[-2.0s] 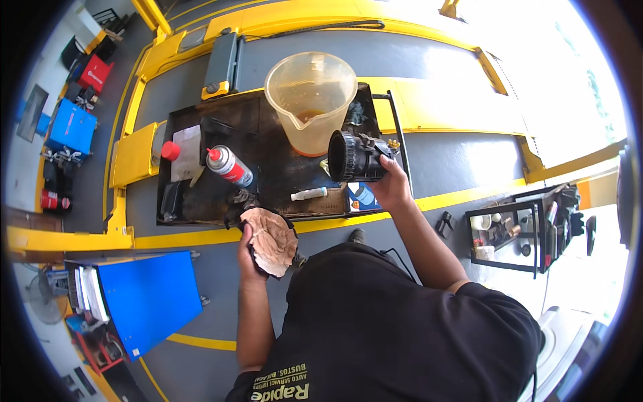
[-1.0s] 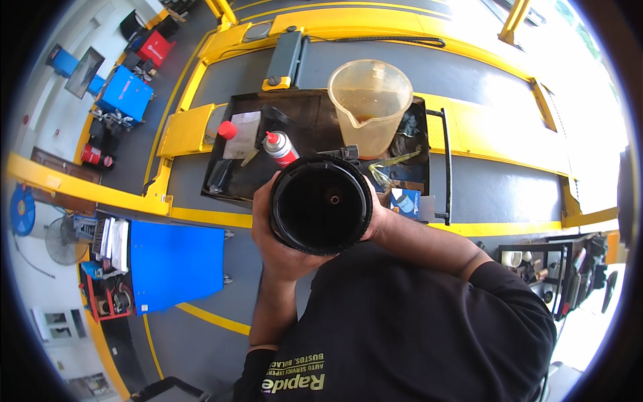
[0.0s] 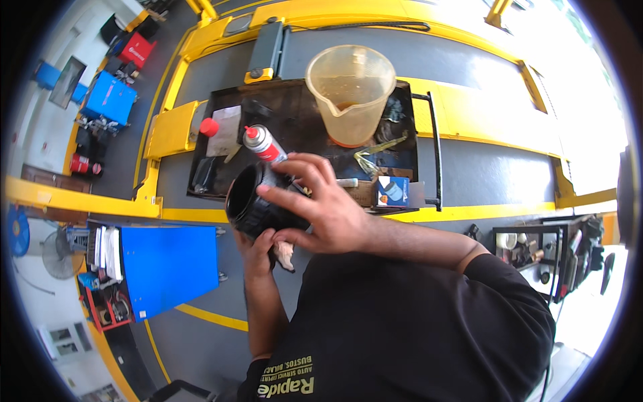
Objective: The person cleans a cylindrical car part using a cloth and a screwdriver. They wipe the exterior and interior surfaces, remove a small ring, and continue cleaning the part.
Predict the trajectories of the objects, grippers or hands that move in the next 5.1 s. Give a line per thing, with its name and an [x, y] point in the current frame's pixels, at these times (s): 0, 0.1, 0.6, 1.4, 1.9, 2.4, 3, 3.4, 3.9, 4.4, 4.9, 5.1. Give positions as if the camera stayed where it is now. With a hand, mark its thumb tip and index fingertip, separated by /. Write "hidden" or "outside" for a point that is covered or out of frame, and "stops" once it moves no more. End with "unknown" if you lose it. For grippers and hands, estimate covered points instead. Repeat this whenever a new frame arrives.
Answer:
black cylindrical filter housing: [263, 201] [266, 214] [250, 239] [181, 344] [156, 365] [133, 346] [122, 340] [128, 338] stops
round peach and dark cloth rag: [283, 255] [287, 264] [276, 281] [205, 362] [167, 369] [142, 360] [129, 356] [134, 353] [140, 354] [137, 358] stops
blue pliers drawer with silver handle: hidden hidden hidden hidden hidden [136, 295] [143, 294] [149, 320] [148, 332] [146, 296] [141, 289] [141, 289]
left hand: [269, 232]/[242, 188] [250, 247]/[251, 201] [255, 261]/[234, 229] [189, 347]/[171, 344] [154, 369]/[157, 368] [134, 350]/[129, 344] [123, 346]/[117, 335] [128, 343]/[124, 332] [136, 343]/[134, 334] [133, 347]/[129, 337] stops
right hand: [281, 238]/[261, 190] [277, 244]/[254, 203] [277, 264]/[249, 227] [188, 337]/[161, 317] [174, 337]/[171, 333] [156, 300]/[158, 299] [167, 295]/[168, 294] [176, 325]/[177, 325] [178, 336]/[179, 339] [179, 303]/[180, 302] [180, 295]/[182, 295] [183, 314]/[188, 314]

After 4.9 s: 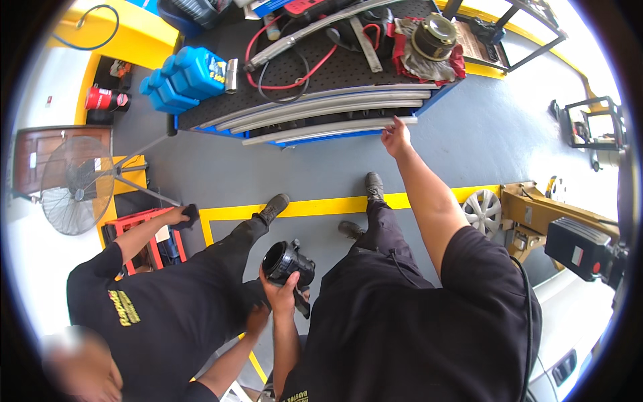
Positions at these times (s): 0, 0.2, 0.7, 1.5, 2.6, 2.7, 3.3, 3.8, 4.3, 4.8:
black cylindrical filter housing: [288, 264] [290, 256] [300, 250] [279, 218] [273, 187] [272, 190] [277, 192] [278, 167] [269, 147] [279, 137]
round peach and dark cloth rag: [302, 300] [303, 295] [309, 286] [292, 254] [266, 218] [266, 220] [268, 221] [266, 203] [262, 191] [262, 187]
flathead screwdriver with black and blue handle: hidden [368, 132] [368, 132] [376, 177] [380, 186] [380, 187] [371, 194] [373, 184] [346, 186] [351, 159]
blue screwdriver drawer with silver handle: [330, 129] [332, 169] [335, 215] [326, 204] stops
left hand: [296, 273]/[267, 257] [298, 264]/[269, 246] [307, 259]/[283, 239] [284, 223]/[262, 214] [268, 186]/[267, 178] [268, 188]/[267, 180] [271, 189]/[267, 177] [272, 173]/[266, 152] [265, 167]/[254, 121] [268, 163]/[269, 103]
right hand: [393, 118]/[390, 123] [399, 151]/[396, 157] [388, 189]/[391, 200] [372, 178]/[377, 175] [384, 183]/[384, 183] [389, 177]/[388, 176] [371, 202]/[380, 203] [377, 199]/[382, 203] [343, 233]/[337, 218] [340, 204]/[342, 182]

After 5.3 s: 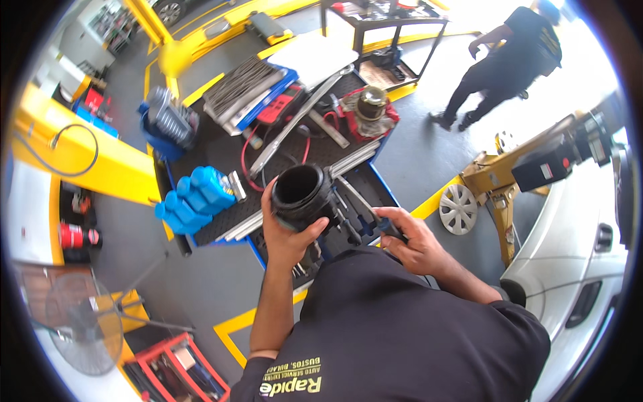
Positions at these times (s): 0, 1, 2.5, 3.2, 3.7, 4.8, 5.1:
black cylindrical filter housing: [304, 196] [303, 186] [311, 166] [301, 163] [303, 162] [290, 153] [319, 160]
flathead screwdriver with black and blue handle: [374, 214] [369, 215] [379, 198] [370, 194] [384, 194] [357, 187] [368, 176]
left hand: [324, 222]/[279, 179] [315, 205]/[270, 171] [330, 188]/[279, 150] [326, 186]/[271, 145] [319, 184]/[267, 143] [319, 176]/[257, 137] [339, 182]/[287, 140]
right hand: [384, 243]/[375, 211] [411, 241]/[382, 217] [409, 228]/[389, 201] [406, 224]/[379, 196] [425, 222]/[397, 197] [385, 222]/[364, 190] [387, 209]/[372, 177]

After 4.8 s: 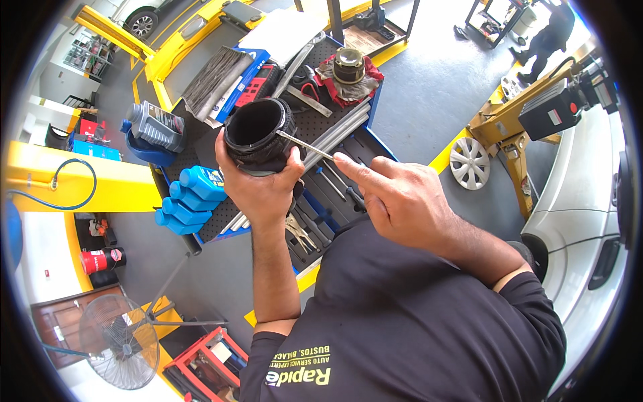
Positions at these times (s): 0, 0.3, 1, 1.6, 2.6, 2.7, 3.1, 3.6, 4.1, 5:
black cylindrical filter housing: [260, 136] [292, 137] [279, 140] [306, 178] [308, 191] [308, 192] [312, 203] [302, 195] [311, 211] [325, 187]
flathead screwdriver with black and blue handle: [334, 159] [344, 143] [368, 161] [366, 178] [363, 189] [363, 190] [364, 195] [360, 199] [362, 208] [347, 195]
left hand: [296, 153]/[226, 128] [319, 155]/[254, 124] [305, 163]/[240, 127] [311, 208]/[285, 143] [309, 223]/[297, 159] [309, 225]/[298, 160] [307, 235]/[309, 171] [299, 229]/[292, 164] [302, 249]/[312, 178] [328, 219]/[306, 157]
right hand: [372, 191]/[341, 161] [372, 177]/[348, 145] [409, 186]/[374, 160] [402, 168]/[374, 168] [398, 190]/[370, 184] [398, 192]/[369, 186] [400, 193]/[371, 188] [403, 203]/[374, 192] [397, 207]/[368, 202] [373, 202]/[355, 190]

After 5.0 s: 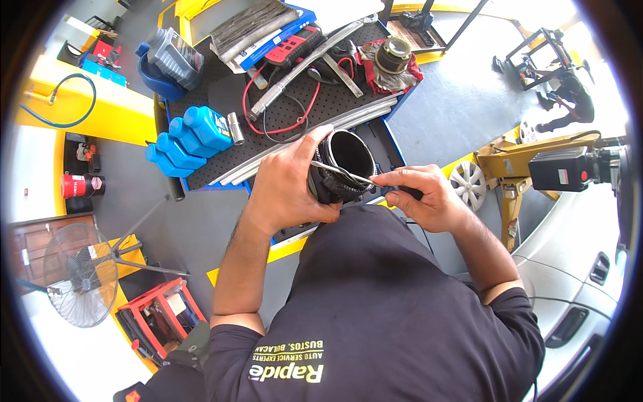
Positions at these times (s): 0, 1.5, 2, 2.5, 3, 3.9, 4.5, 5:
black cylindrical filter housing: [342, 167] [291, 177] [275, 209] [269, 214] [291, 197] [274, 189] [286, 185] [278, 211]
round peach and dark cloth rag: hidden [304, 218] [289, 251] [285, 255] [301, 241] [294, 229] hidden hidden
flathead screwdriver with black and blue handle: [370, 182] [353, 143] [313, 101] [376, 97] [352, 46] [352, 56] stops
thin black rubber O-ring: [344, 173] [364, 143] hidden hidden hidden [324, 98] [365, 98] hidden
left hand: [334, 200]/[332, 130] [306, 193]/[272, 165] [292, 225]/[254, 200] [286, 228]/[247, 205] [308, 214]/[269, 182] [294, 207]/[252, 176] [306, 201]/[264, 174] [304, 221]/[251, 213]
right hand: [386, 196]/[373, 179] [358, 148]/[349, 158] [326, 108]/[323, 97] [385, 112]/[383, 96] [342, 64]/[351, 42] [334, 111]/[333, 106] [377, 114]/[377, 111] [331, 78]/[323, 73]

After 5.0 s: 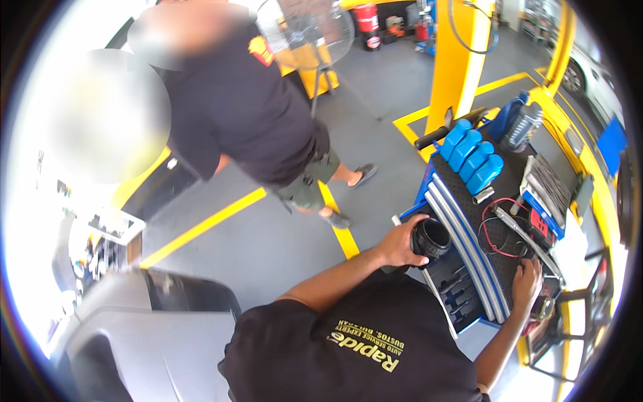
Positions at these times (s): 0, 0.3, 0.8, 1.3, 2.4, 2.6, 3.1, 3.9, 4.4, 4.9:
black cylindrical filter housing: [431, 239] [412, 245] [440, 262] [454, 297] [475, 287] [477, 281] [473, 281] [471, 286] [484, 293] [462, 301]
round peach and dark cloth rag: hidden hidden [407, 292] [403, 266] [462, 285] [459, 291] [457, 285] [437, 264] [475, 311] [441, 256]
left hand: [425, 262]/[425, 216] [411, 267]/[411, 224] [431, 284]/[442, 233] [408, 232]/[422, 233] [468, 284]/[463, 279] [478, 274]/[466, 275] [475, 267]/[467, 267] [461, 254]/[464, 240] [466, 323]/[491, 302] [431, 293]/[438, 294]
right hand: [522, 264]/[525, 257] [482, 263]/[486, 253] [426, 293]/[466, 268] [445, 308]/[466, 288] [452, 302]/[491, 274] [456, 298]/[505, 268] [451, 294]/[494, 273] [454, 303]/[495, 269] [459, 309]/[510, 280] [457, 321]/[482, 276]

